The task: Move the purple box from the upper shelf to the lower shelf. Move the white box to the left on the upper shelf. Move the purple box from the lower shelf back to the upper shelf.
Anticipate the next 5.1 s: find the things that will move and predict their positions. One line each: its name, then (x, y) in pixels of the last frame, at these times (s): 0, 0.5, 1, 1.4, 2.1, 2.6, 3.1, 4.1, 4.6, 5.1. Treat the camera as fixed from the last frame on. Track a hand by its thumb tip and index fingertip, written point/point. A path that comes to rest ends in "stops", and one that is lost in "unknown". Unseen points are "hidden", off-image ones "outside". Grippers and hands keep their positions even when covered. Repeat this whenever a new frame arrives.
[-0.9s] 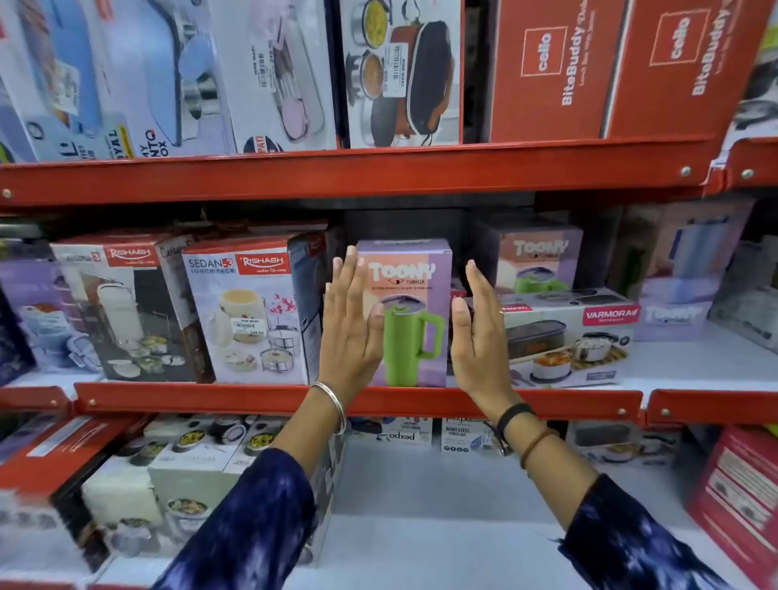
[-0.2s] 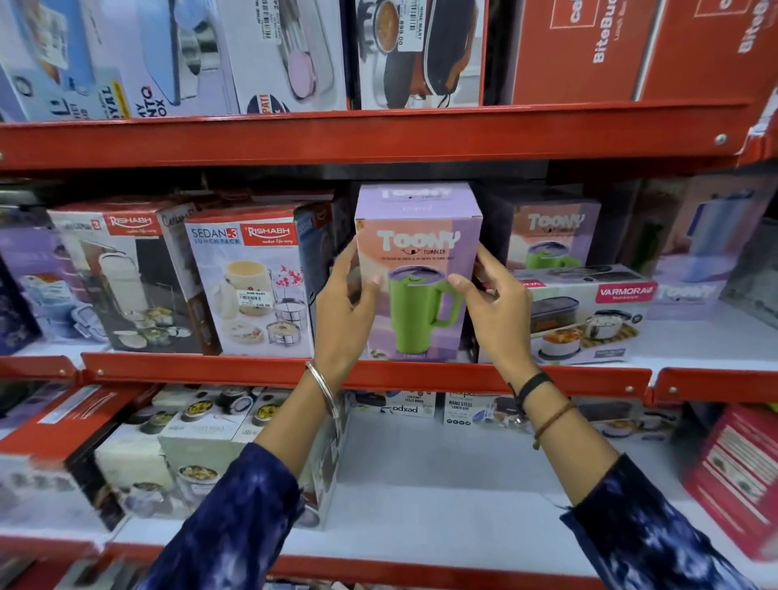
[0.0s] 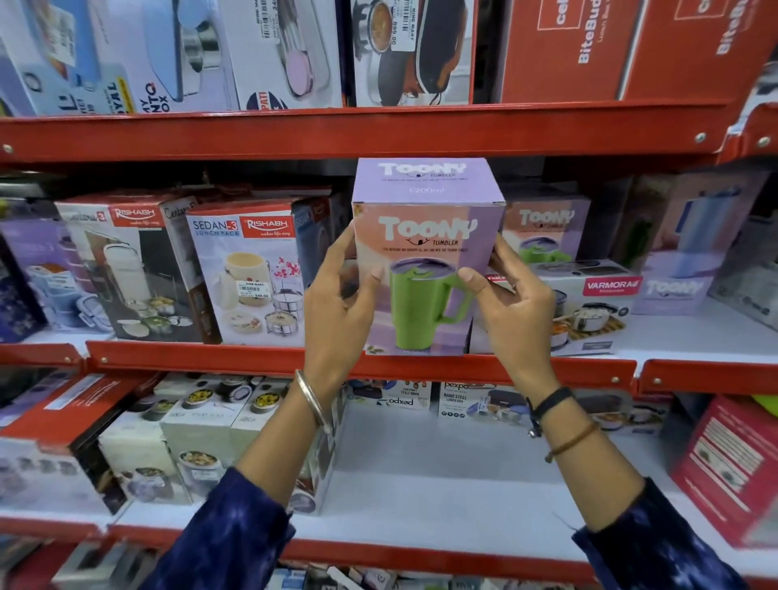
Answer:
purple Toony tumbler box: (423, 265) (488, 423) (490, 470) (481, 470) stops
white Varmora lunch box carton: (577, 311) (577, 311) (577, 311) (577, 311) (577, 311) (573, 290) (543, 333) (411, 300) (400, 309) (399, 312)
left hand: (377, 268)/(358, 222) (447, 422)/(429, 373) (457, 480)/(450, 449) (448, 483)/(444, 454) (486, 329)/(465, 304) (478, 296)/(468, 272) (437, 327)/(428, 304) (361, 325)/(347, 298) (395, 327)/(358, 303) (452, 444)/(440, 410)
right hand: (463, 271)/(494, 227) (540, 425)/(552, 384) (524, 485)/(534, 453) (511, 483)/(522, 454) (619, 320)/(649, 296) (655, 297)/(656, 279) (636, 331)/(642, 313) (487, 309)/(489, 295) (473, 320)/(479, 309) (547, 436)/(543, 424)

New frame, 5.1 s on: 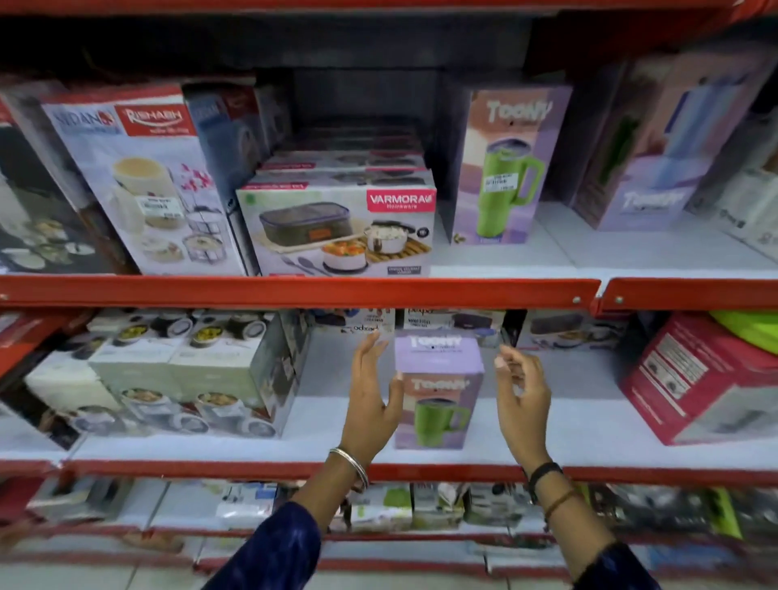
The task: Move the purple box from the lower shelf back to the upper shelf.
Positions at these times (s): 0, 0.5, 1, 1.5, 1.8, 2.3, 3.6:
purple Toony tumbler box: (435, 394) (437, 396) (464, 376) (494, 331) (515, 311) (559, 166) (525, 193)
left hand: (401, 372)/(390, 338) (399, 417)/(397, 388) (408, 375)/(406, 353) (435, 315)/(427, 290) (456, 295)/(452, 263) (492, 200)/(487, 146) (467, 225)/(479, 154)
right hand: (500, 361)/(497, 349) (470, 414)/(471, 391) (516, 384)/(529, 357) (564, 315)/(573, 291) (589, 295)/(598, 267) (604, 198)/(637, 148) (560, 202)/(575, 174)

